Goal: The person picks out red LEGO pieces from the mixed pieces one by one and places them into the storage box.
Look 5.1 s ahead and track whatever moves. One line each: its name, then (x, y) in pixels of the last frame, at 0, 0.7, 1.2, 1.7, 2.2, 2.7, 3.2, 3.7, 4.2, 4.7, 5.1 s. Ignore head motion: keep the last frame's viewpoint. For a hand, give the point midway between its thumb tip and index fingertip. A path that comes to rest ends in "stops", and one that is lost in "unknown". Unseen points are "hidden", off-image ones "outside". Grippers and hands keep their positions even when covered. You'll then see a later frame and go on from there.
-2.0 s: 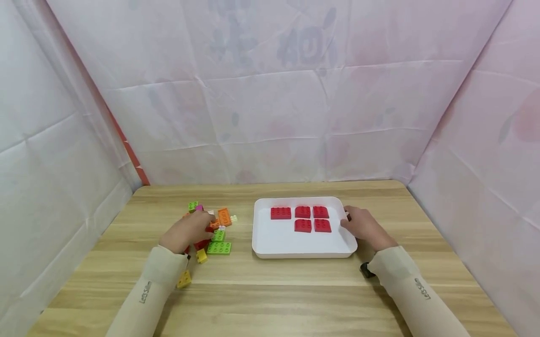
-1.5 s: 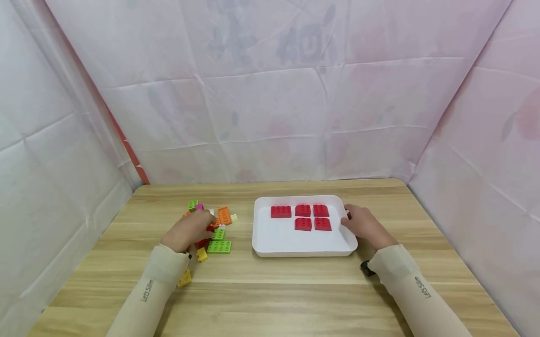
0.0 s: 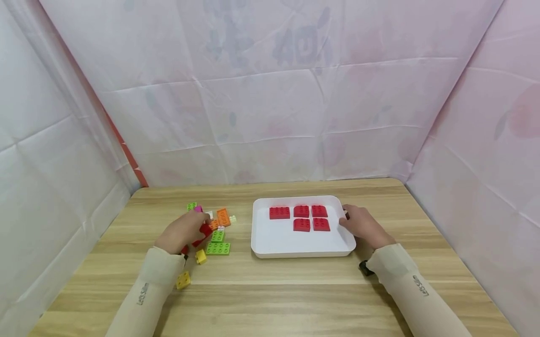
red rectangular LEGO brick: (202, 234) (208, 214) (211, 216) (226, 215) (242, 211) (256, 210) (263, 209) (268, 209) (278, 208) (285, 210) (284, 220)
left hand: (213, 234) (220, 216) (224, 219) (240, 218) (255, 216) (271, 216) (279, 215) (286, 214) (296, 212) (301, 216) (297, 225)

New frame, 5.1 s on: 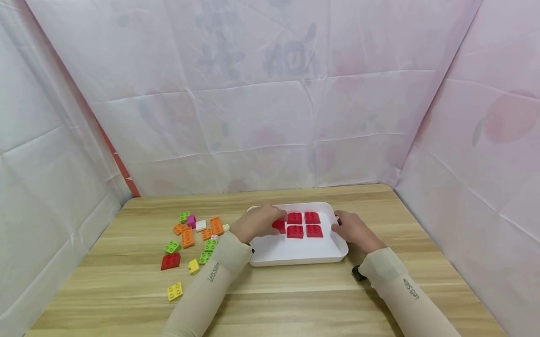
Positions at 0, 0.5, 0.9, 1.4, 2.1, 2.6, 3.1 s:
left hand: (291, 231) (294, 231) (291, 235) (289, 240) (289, 237) (278, 227) (268, 222)

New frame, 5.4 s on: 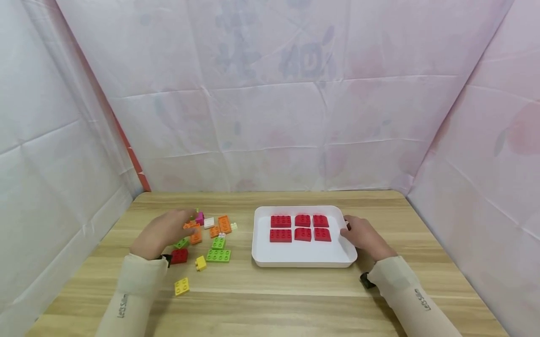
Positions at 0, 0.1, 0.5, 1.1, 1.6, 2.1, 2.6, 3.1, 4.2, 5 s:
red curved LEGO brick: (179, 256) (179, 256) (179, 256) (179, 256) (178, 258) (179, 258) (187, 244) (195, 230) (236, 221) (261, 219)
left hand: (202, 228) (202, 230) (192, 245) (191, 255) (191, 262) (190, 263) (197, 254) (209, 236) (247, 227) (275, 226)

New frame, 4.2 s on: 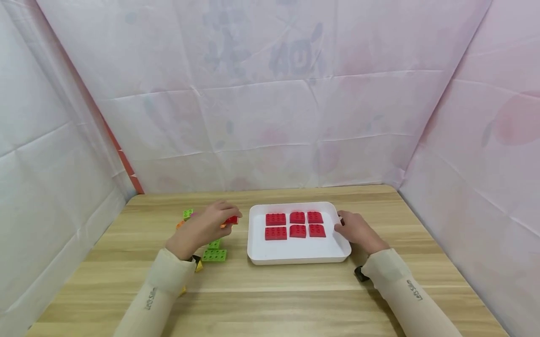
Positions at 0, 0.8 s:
red curved LEGO brick: (230, 221) (256, 218)
left hand: (242, 226) (270, 225)

